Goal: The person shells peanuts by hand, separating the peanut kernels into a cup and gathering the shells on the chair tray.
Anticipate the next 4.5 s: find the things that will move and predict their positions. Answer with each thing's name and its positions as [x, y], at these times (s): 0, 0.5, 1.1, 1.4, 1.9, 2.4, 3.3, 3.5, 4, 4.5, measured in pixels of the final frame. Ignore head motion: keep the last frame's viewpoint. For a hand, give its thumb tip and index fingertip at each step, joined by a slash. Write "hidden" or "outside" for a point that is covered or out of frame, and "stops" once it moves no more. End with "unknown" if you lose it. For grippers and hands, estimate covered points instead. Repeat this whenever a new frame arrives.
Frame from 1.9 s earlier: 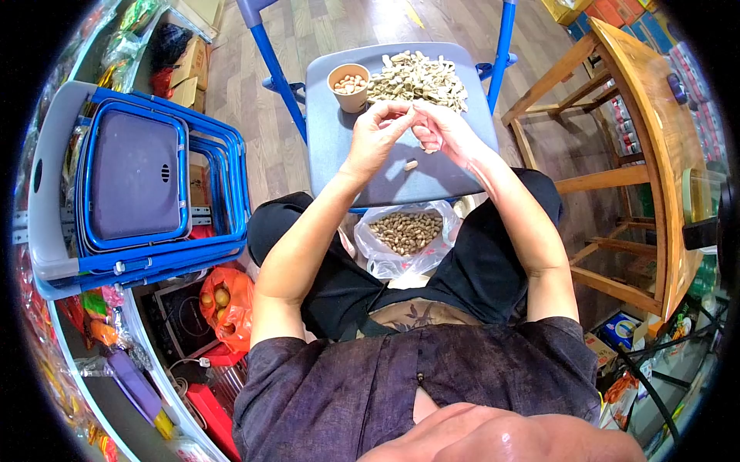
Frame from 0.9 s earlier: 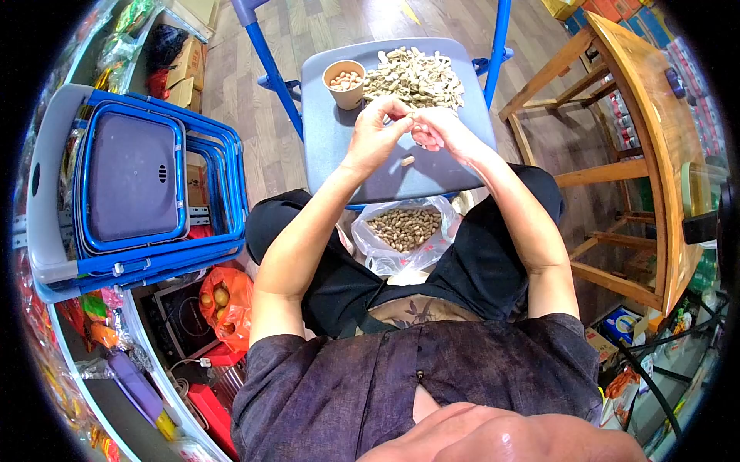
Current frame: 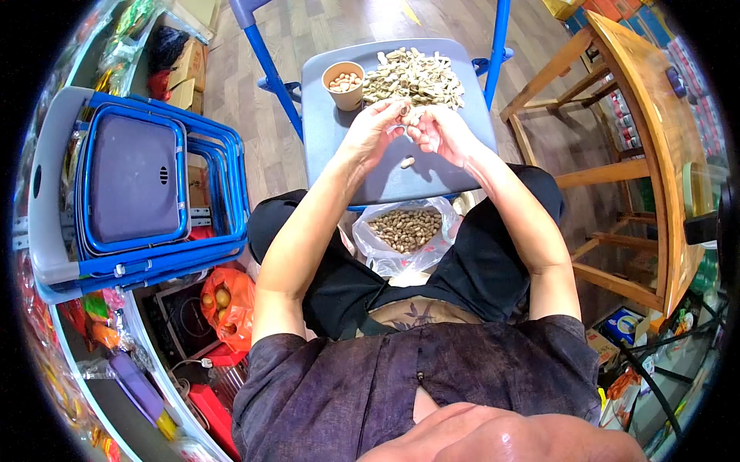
left hand: [400, 104]/[408, 104] [397, 106]/[407, 105] [409, 115]/[414, 111] [405, 104]/[410, 112] [397, 101]/[403, 107] [406, 101]/[411, 107] [407, 98]/[410, 97] [419, 104]/[417, 104] [420, 113]/[418, 106] [413, 115]/[419, 110]
right hand: [419, 114]/[410, 123] [416, 108]/[408, 119] [417, 119]/[418, 130] [414, 118]/[410, 129] [427, 101]/[414, 107] [425, 101]/[409, 107] [428, 99]/[412, 102] [427, 100]/[410, 102] [423, 107]/[425, 127] [420, 112]/[424, 127]

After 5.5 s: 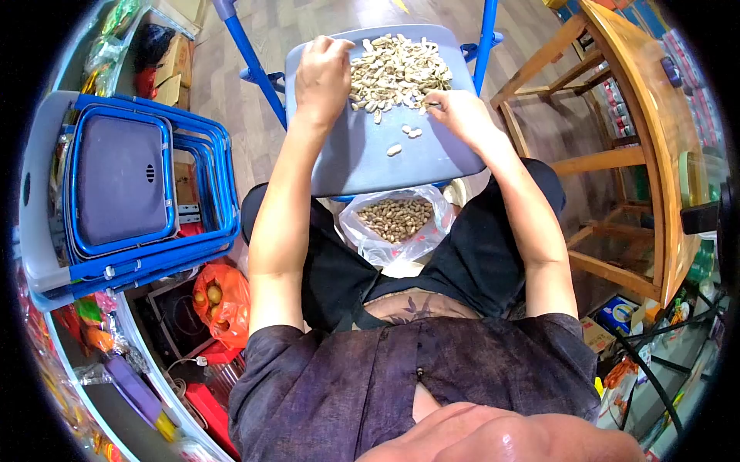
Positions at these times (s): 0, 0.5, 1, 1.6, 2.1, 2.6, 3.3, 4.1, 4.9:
peanut pod: [394, 149] [396, 146] [393, 120] [395, 114] [405, 104] [404, 99] [405, 113] [401, 104] [397, 97]
left hand: [347, 58]/[349, 50] [399, 153]/[392, 143] [393, 124]/[392, 123] [388, 109]/[399, 112] [392, 105]/[400, 102] [403, 108]/[404, 99] [406, 123]/[409, 104] [400, 109]/[400, 102] [395, 96]/[394, 94]
right hand: [432, 110]/[432, 106] [428, 114]/[436, 109] [410, 132]/[419, 128] [420, 120]/[430, 122] [413, 103]/[410, 120] [412, 104]/[416, 109] [408, 115]/[412, 125] [406, 96]/[401, 118] [401, 88]/[404, 111]

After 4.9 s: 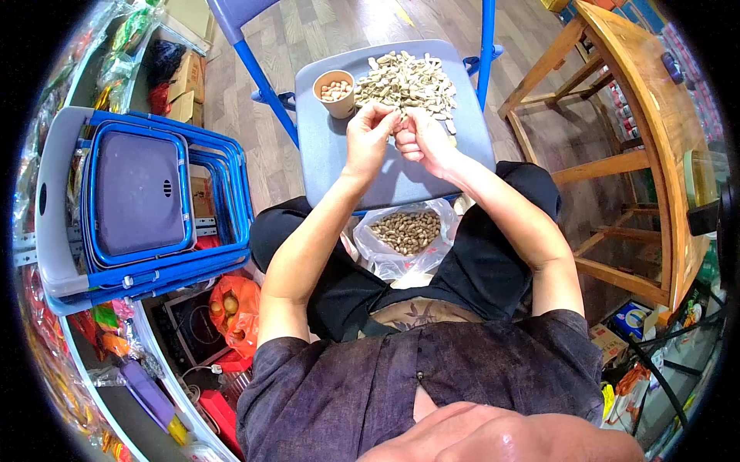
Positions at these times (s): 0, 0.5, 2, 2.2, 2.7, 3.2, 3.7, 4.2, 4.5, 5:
peanut pod: [400, 117] [394, 116] [409, 133] [423, 110] hidden hidden hidden hidden hidden hidden
peanut pod: [424, 145] [424, 145] [424, 145] [424, 145] [422, 145] [413, 114] [398, 117] [397, 126] [392, 125] [402, 122]
left hand: [399, 115]/[398, 114] [382, 110]/[391, 104] [405, 135]/[409, 128] [386, 115]/[391, 111] [346, 84]/[353, 75] [407, 122]/[416, 113] [399, 128]/[402, 119] [400, 135]/[402, 123] [398, 133]/[398, 126] [404, 129]/[405, 126]
right hand: [404, 108]/[408, 130] [406, 105]/[405, 128] [406, 124]/[411, 137] [423, 107]/[433, 122] [426, 148]/[434, 142] [414, 120]/[420, 118] [403, 121]/[401, 121] [401, 131]/[405, 139] [396, 126]/[399, 135] [408, 112]/[412, 138]

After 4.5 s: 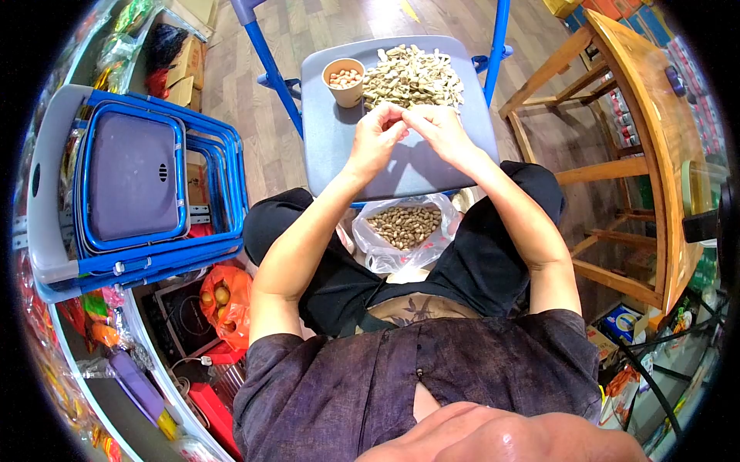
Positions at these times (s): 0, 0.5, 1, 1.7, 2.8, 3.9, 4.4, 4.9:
peanut pod: [404, 115] [415, 113] [426, 113] [418, 109] [414, 108] [415, 135] [407, 142] [408, 140]
left hand: [408, 124]/[408, 117] [415, 120]/[416, 117] [421, 114]/[419, 115] [408, 106]/[414, 106] [408, 109]/[413, 105] [416, 136]/[417, 134] [402, 137]/[407, 137] [407, 147]/[406, 138]
right hand: [407, 116]/[409, 126] [420, 103]/[422, 130] [426, 107]/[421, 130] [422, 105]/[419, 120] [417, 109]/[416, 123] [418, 123]/[420, 142] [408, 133]/[416, 149] [414, 137]/[423, 150]

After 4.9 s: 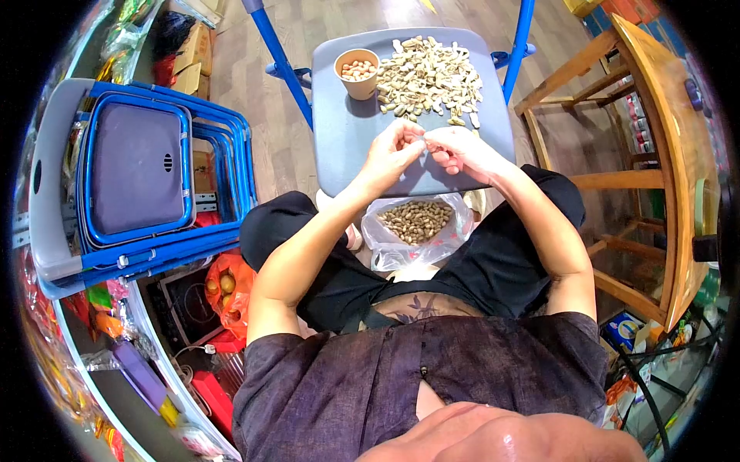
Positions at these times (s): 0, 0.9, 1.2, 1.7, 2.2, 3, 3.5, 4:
peanut pod: [424, 140] [447, 131] hidden hidden hidden hidden hidden hidden
peanut pod: hidden hidden hidden [409, 114] [424, 114] [448, 116] stops
left hand: [422, 146]/[422, 136] [360, 74]/[367, 72] [370, 68]/[372, 63] [380, 91]/[382, 86] [418, 123]/[419, 110] [449, 121]/[448, 117] [441, 122]/[436, 122] [433, 108]/[442, 107]
right hand: [430, 137]/[440, 151] [445, 137]/[447, 134] [425, 123]/[430, 120] [414, 122]/[421, 119] [435, 109]/[427, 122] [451, 108]/[454, 128] [445, 109]/[448, 132] [454, 106]/[447, 120]

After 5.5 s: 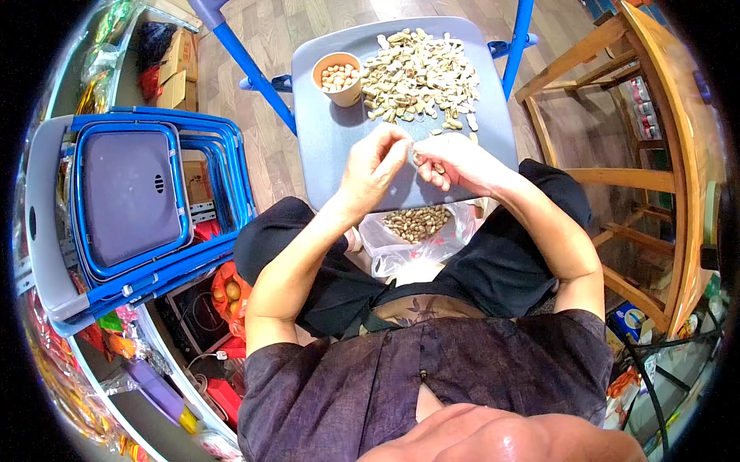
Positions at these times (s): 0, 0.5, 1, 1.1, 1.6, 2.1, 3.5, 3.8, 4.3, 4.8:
clear plastic bag of peanuts: [416, 234] [416, 234] [416, 234] [416, 234] [416, 234] [416, 234] [424, 235] [433, 234] [425, 235] [416, 244]
left hand: [406, 144]/[406, 146] [373, 97]/[381, 82] [386, 140]/[394, 124] [374, 132]/[381, 115] [385, 125]/[387, 113] [409, 161]/[406, 158] [377, 252]/[378, 248] [377, 265]/[380, 260] [387, 267]/[388, 261] [385, 271]/[387, 267]
right hand: [417, 143]/[420, 169] [456, 137]/[460, 126] [469, 149]/[467, 129] [470, 147]/[468, 129] [466, 139]/[464, 123] [467, 179]/[472, 179] [446, 236]/[445, 224] [438, 235]/[444, 228] [396, 220]/[394, 216] [413, 228]/[414, 225]

